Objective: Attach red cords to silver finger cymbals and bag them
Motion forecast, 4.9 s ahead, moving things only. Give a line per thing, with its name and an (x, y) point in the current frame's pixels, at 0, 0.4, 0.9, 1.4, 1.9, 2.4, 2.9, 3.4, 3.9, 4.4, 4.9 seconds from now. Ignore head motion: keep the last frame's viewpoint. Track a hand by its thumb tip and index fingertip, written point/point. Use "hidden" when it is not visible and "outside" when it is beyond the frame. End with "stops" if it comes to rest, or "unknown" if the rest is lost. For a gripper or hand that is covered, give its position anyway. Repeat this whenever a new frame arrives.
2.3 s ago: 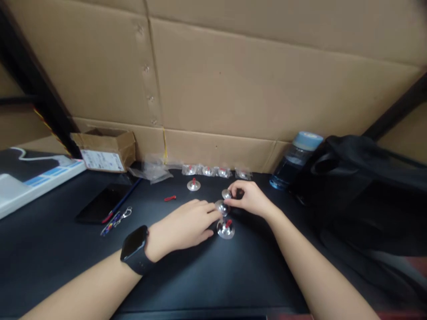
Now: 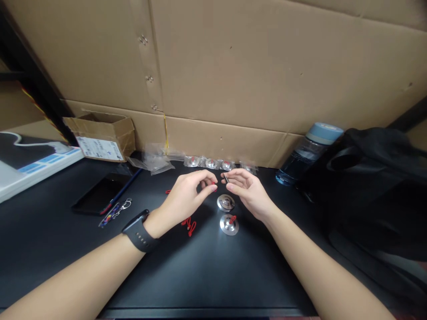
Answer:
silver finger cymbal: (225, 179) (222, 183) (222, 184) (220, 185) (221, 184) (220, 187) (220, 186) (221, 187) (221, 188) (220, 189) (211, 198)
red cord loop: (214, 184) (217, 188) (218, 186) (213, 187) (213, 186) (212, 185) (212, 187) (212, 184) (213, 187) (216, 191) (218, 195)
left hand: (216, 186)/(217, 185) (217, 190)/(217, 190) (220, 189)/(220, 191) (217, 190)/(219, 191) (218, 187)/(219, 188) (216, 186)/(219, 187) (216, 187)/(218, 189) (216, 185)/(218, 185) (217, 187)/(218, 187) (220, 187)/(221, 181) (220, 198)/(222, 198)
right hand: (227, 187)/(230, 175) (222, 192)/(225, 179) (221, 192)/(228, 180) (218, 197)/(225, 185) (219, 196)/(226, 183) (216, 200)/(224, 182) (218, 197)/(224, 189) (222, 188)/(215, 185) (223, 190)/(215, 195) (223, 193)/(220, 196) (225, 193)/(222, 194)

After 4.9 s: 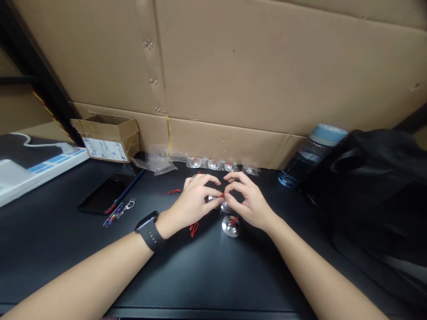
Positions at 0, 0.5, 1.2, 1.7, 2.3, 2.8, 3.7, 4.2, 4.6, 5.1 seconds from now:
silver finger cymbal: (213, 199) (207, 183) (208, 185) (211, 185) (222, 188) (221, 190) (220, 188) (219, 191) (225, 186) (226, 184)
silver finger cymbal with red cord: (231, 226) (231, 226) (231, 226) (232, 227) (225, 188) (224, 190) (221, 188) (220, 191) (227, 186) (228, 184)
red cord loop: (221, 196) (204, 179) (206, 182) (206, 182) (217, 187) (217, 188) (215, 188) (212, 187) (220, 186) (222, 184)
left hand: (223, 199)/(224, 199) (207, 179)/(209, 181) (208, 181)/(210, 183) (208, 181)/(210, 185) (221, 186)/(219, 190) (220, 186)/(219, 192) (219, 185)/(218, 190) (216, 187)/(216, 190) (178, 161)/(176, 161) (174, 183)/(175, 174)
right hand: (227, 194)/(225, 195) (224, 204)/(219, 202) (225, 226)/(220, 215) (236, 227)/(238, 227) (228, 190)/(228, 193) (228, 187)/(229, 189) (219, 201)/(218, 179) (218, 202)/(218, 183) (222, 196)/(222, 179) (225, 193)/(224, 177)

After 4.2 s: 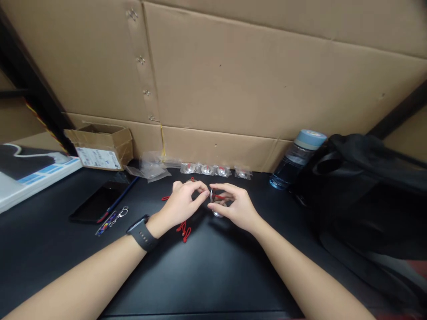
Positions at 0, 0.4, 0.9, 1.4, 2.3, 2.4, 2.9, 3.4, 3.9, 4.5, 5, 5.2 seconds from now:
silver finger cymbal: (211, 196) (217, 191) (218, 189) (215, 194) (253, 183) (257, 186) (257, 192) (257, 194) (254, 193) (248, 197) (249, 193) (247, 192)
silver finger cymbal with red cord: (212, 196) (218, 191) (219, 189) (217, 194) (255, 183) (258, 186) (258, 192) (258, 194) (256, 193) (250, 197) (251, 193) (249, 192)
red cord loop: (204, 192) (212, 190) (214, 189) (211, 193) hidden hidden hidden hidden hidden hidden hidden hidden
left hand: (208, 192)/(209, 195) (171, 168)/(169, 168) (168, 190)/(169, 181) (181, 195)/(182, 183) (193, 205)/(194, 205) (194, 206)/(194, 205) (194, 209)/(196, 206) stops
right hand: (210, 207)/(210, 187) (214, 200)/(214, 184) (217, 197)/(216, 182) (214, 202)/(213, 186) (253, 189)/(249, 180) (258, 193)/(253, 184) (258, 199)/(252, 189) (264, 203)/(250, 188) (262, 202)/(247, 188) (255, 207)/(245, 193) (255, 203)/(243, 190) (253, 201)/(244, 192)

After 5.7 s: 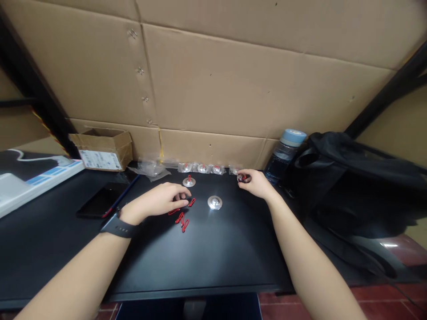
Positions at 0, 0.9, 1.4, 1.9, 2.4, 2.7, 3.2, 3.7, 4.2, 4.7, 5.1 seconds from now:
silver finger cymbal: (242, 178) (246, 172) (247, 170) (247, 169) (245, 170) (245, 170) (236, 174) (224, 190) (226, 189) (224, 187) (222, 186)
silver finger cymbal with red cord: (244, 178) (247, 172) (248, 170) (248, 169) (246, 170) (247, 170) (238, 175) (225, 190) (227, 190) (225, 188) (223, 186)
small clear plastic bag: hidden hidden (154, 168) (149, 167) (192, 178) (224, 186) (213, 180) (210, 183) (211, 181) stops
left hand: (188, 202)/(190, 199) (172, 188)/(175, 184) (142, 178)/(153, 160) (143, 169)/(144, 169) unknown
right hand: (241, 185)/(236, 174) (243, 177)/(244, 169) (243, 176)/(244, 168) (243, 175)/(245, 166) (241, 175)/(242, 167) (241, 175)/(241, 167) (234, 181)/(233, 171) (225, 197)/(221, 187) (227, 195)/(224, 188) (221, 193)/(220, 186) (219, 190)/(218, 185)

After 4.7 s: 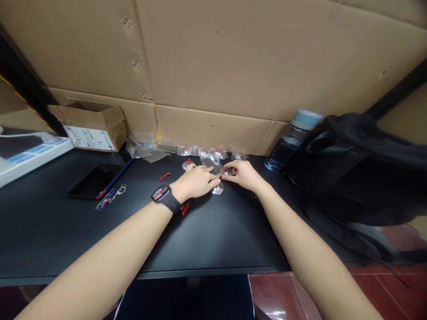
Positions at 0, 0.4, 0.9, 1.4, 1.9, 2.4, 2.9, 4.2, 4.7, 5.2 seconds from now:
silver finger cymbal: (226, 172) (224, 170) (220, 169) (218, 169) (221, 171) (223, 172) (220, 173) (218, 168) stops
silver finger cymbal with red cord: (228, 172) (225, 171) (222, 170) (219, 170) (222, 172) (224, 173) (221, 173) (219, 169) stops
red cord loop: (225, 169) (222, 167) (218, 166) (215, 164) (218, 166) (222, 169) (218, 169) hidden hidden hidden
left hand: (220, 180)/(220, 179) (221, 180)/(221, 181) (220, 180)/(221, 179) (220, 179)/(220, 181) (221, 180)/(221, 181) (218, 179)/(218, 170) (218, 179)/(217, 176) (220, 179)/(220, 173) (221, 178)/(221, 176) (225, 179)/(224, 174)
right hand: (223, 177)/(222, 170) (221, 174)/(220, 169) (222, 172)/(219, 170) (219, 171)/(216, 168) (221, 172)/(221, 170) (225, 177)/(226, 173) (221, 177)/(224, 174) (220, 169)/(216, 165) stops

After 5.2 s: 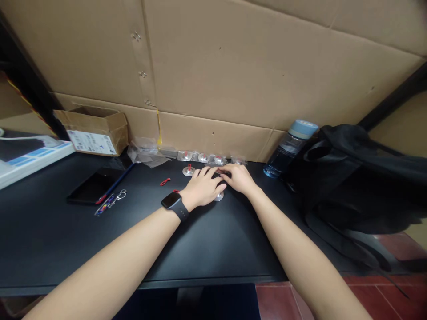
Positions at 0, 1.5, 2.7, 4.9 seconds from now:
silver finger cymbal: (220, 173) (220, 174) (218, 174) (222, 161)
silver finger cymbal with red cord: (220, 174) (221, 175) (218, 175) (222, 162)
small clear plastic bag: (216, 172) (219, 173) (218, 174) (222, 161)
left hand: (225, 186)/(224, 181) (212, 174)/(218, 162) (211, 175)/(210, 179) (193, 210)/(190, 218)
right hand: (222, 175)/(217, 171) (224, 175)/(222, 170) (224, 174)/(221, 167) (214, 202)/(209, 185)

